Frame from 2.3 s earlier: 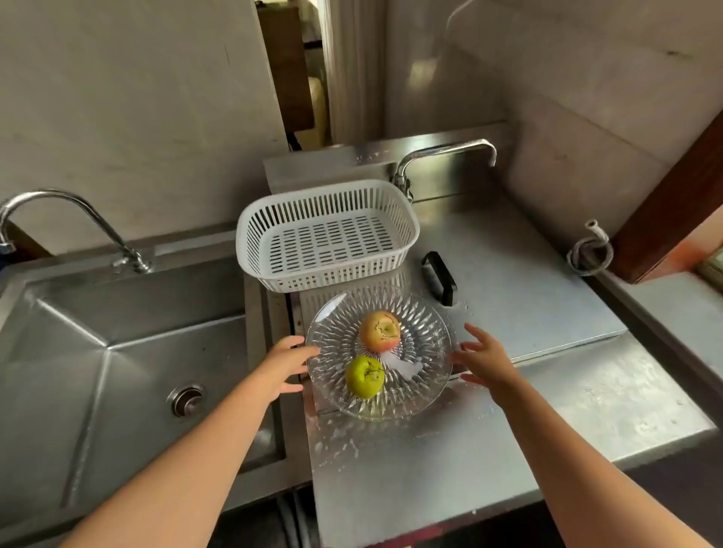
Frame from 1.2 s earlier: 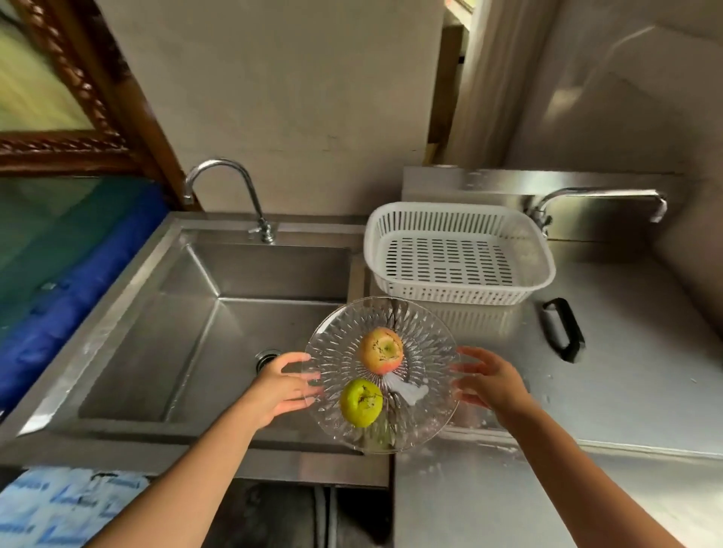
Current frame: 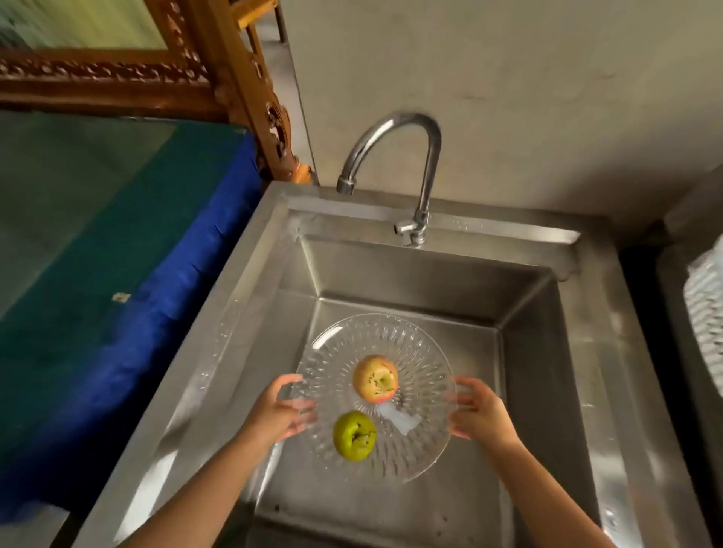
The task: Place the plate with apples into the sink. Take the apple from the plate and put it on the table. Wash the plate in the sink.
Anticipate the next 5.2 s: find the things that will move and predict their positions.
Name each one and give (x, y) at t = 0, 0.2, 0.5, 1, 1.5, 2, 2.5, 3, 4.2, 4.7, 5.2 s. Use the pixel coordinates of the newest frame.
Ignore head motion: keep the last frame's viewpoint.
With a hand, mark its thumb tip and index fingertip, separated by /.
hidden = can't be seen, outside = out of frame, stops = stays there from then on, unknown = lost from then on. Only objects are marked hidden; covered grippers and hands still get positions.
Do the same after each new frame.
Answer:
clear patterned plate: (376, 398) (376, 390) (377, 394) (379, 392) (370, 389) (370, 389) (370, 389) (370, 389) (370, 389) (378, 390) (377, 373)
red apple: (375, 379) (377, 376) (380, 384) (381, 383) (380, 384) (372, 335) (105, 252) (35, 296) stops
green apple: (355, 435) (359, 421) (363, 421) (363, 418) (364, 414) (313, 347) outside outside outside hidden hidden
left hand: (303, 414)/(307, 382) (320, 403)/(320, 378) (329, 406)/(331, 383) (335, 401)/(329, 370) (370, 429)/(369, 398) (324, 361)/(303, 337) outside outside (287, 349)/(281, 330) (334, 407)/(324, 401) (336, 399)/(328, 375)
right hand: (452, 419)/(447, 385) (438, 412)/(436, 383) (419, 412)/(424, 395) (418, 406)/(426, 388) (380, 398)/(379, 365) (356, 351)/(368, 313) (56, 294)/(80, 232) outside/(5, 274) (345, 336)/(353, 305) (418, 406)/(430, 392) (421, 396)/(429, 371)

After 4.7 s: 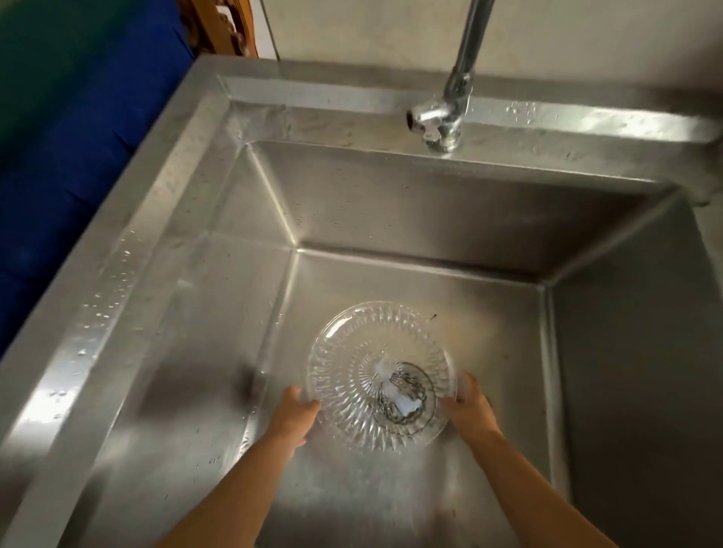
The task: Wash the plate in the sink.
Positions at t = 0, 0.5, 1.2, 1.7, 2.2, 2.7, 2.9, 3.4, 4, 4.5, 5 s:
clear patterned plate: (381, 376) (380, 357) (321, 267) (323, 255) (316, 242) (291, 218) (300, 255) (333, 257) (345, 257) (342, 277) (335, 273)
chrome faucet handle: (427, 119) (427, 119) (427, 119) (426, 108) (422, 79) (422, 79) (422, 79) (422, 79) (426, 114) (430, 120) (430, 120)
left hand: (319, 402)/(307, 391) (319, 395)/(308, 360) (232, 351)/(227, 298) (245, 314)/(226, 270) (223, 286)/(214, 238) (175, 267)/(167, 211) (191, 290)/(192, 235) (206, 283)/(214, 230) (237, 296)/(242, 248) (237, 312)/(243, 263) (218, 298)/(221, 245)
right hand: (438, 398)/(453, 375) (445, 389)/(456, 352) (452, 132)/(443, 147) (455, 88)/(437, 103) (370, 181)/(404, 108) (205, 301)/(203, 230) (321, 221)/(345, 149) (302, 248)/(303, 166) (411, 90)/(421, 112) (420, 140)/(423, 149) (460, 259)/(440, 209)

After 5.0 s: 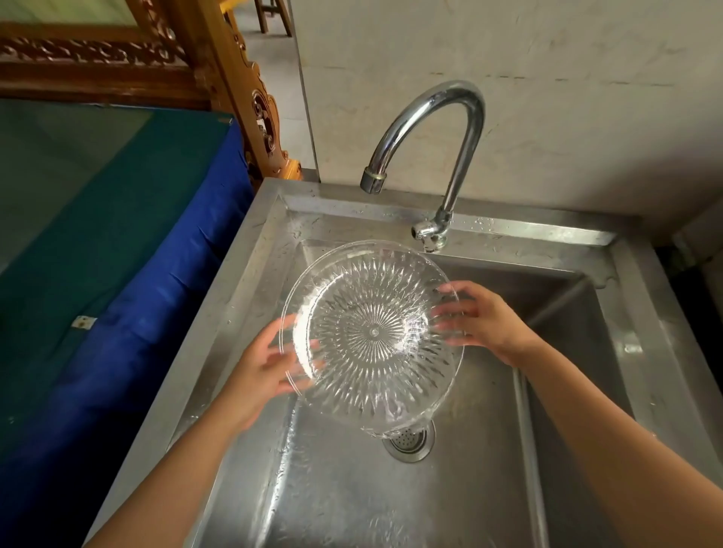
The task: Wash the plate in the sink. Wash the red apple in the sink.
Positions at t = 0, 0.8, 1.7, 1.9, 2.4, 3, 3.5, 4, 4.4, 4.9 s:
clear patterned plate: (373, 336) hidden hidden hidden hidden outside outside outside hidden hidden

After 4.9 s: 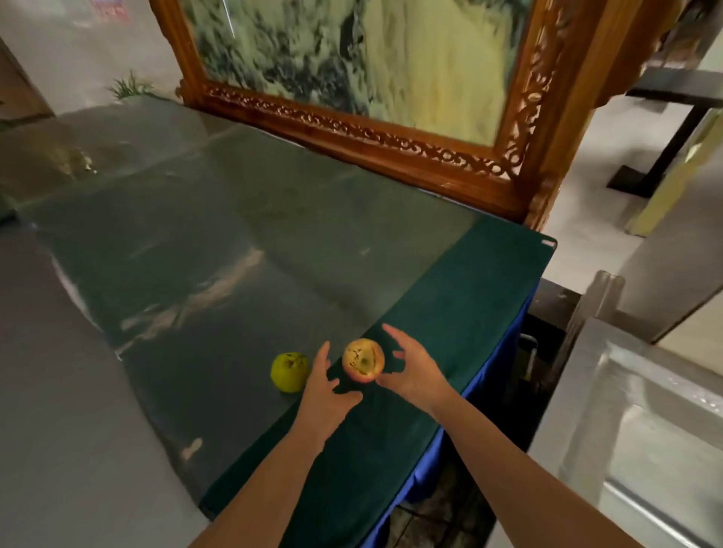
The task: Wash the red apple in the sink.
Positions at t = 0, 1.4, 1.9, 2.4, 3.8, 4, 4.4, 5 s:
red apple: (363, 359) outside outside outside outside outside outside outside
left hand: (362, 393)/(330, 342) outside outside outside outside outside outside outside
right hand: (372, 379)/(381, 327) outside outside outside outside outside outside outside

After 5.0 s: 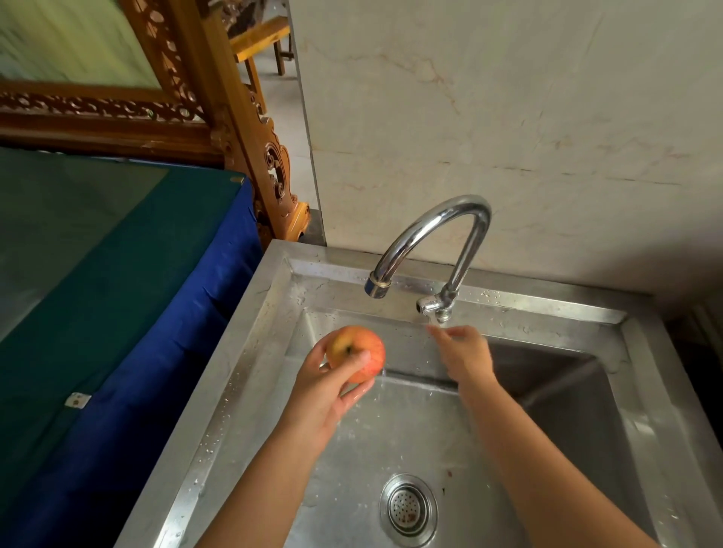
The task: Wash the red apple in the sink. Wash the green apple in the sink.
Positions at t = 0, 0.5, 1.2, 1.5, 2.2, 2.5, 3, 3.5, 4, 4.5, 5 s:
red apple: (355, 354) (482, 424) hidden outside outside outside hidden hidden hidden hidden hidden
green apple: hidden hidden hidden hidden hidden hidden outside outside outside (3, 382) (331, 363)
left hand: (371, 357)/(357, 330) (473, 449)/(474, 367) outside outside outside outside outside outside outside outside (330, 365)/(325, 351)
right hand: (420, 327)/(426, 335) (498, 433)/(496, 393) unknown

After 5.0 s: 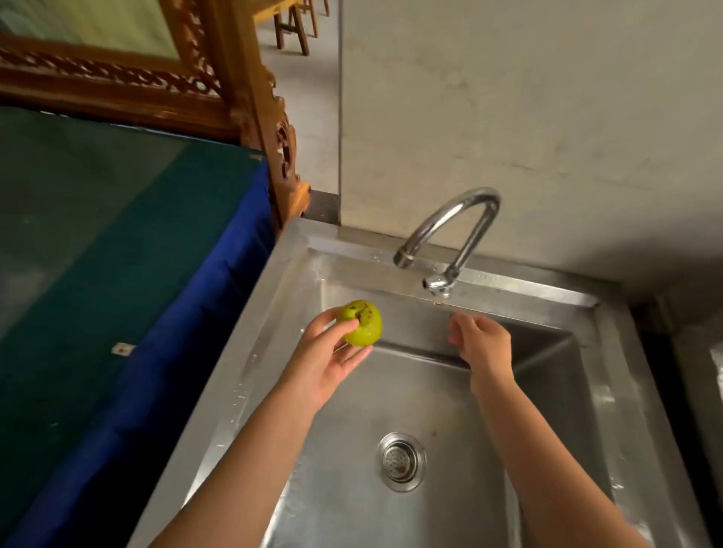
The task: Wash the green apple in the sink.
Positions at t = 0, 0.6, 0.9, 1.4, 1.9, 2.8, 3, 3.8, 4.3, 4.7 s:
green apple: (359, 323) (381, 322) (385, 312) (388, 296) (379, 298) (383, 303) (381, 297) (385, 308) (423, 324) (545, 403)
left hand: (358, 325)/(355, 313) (380, 320)/(381, 308) (383, 314)/(383, 296) (379, 288)/(394, 282) (390, 309)/(369, 270) (393, 313)/(381, 282) (393, 311)/(378, 281) (395, 319)/(380, 288) (411, 323)/(414, 300) (539, 397)/(527, 345)
right hand: (453, 315)/(445, 324) (436, 303)/(431, 309) (437, 280)/(428, 285) (387, 292)/(380, 275) (390, 288)/(377, 279) (415, 290)/(399, 297) (435, 273)/(433, 286) (431, 304)/(428, 309) (436, 345)/(433, 304) (572, 441)/(565, 368)

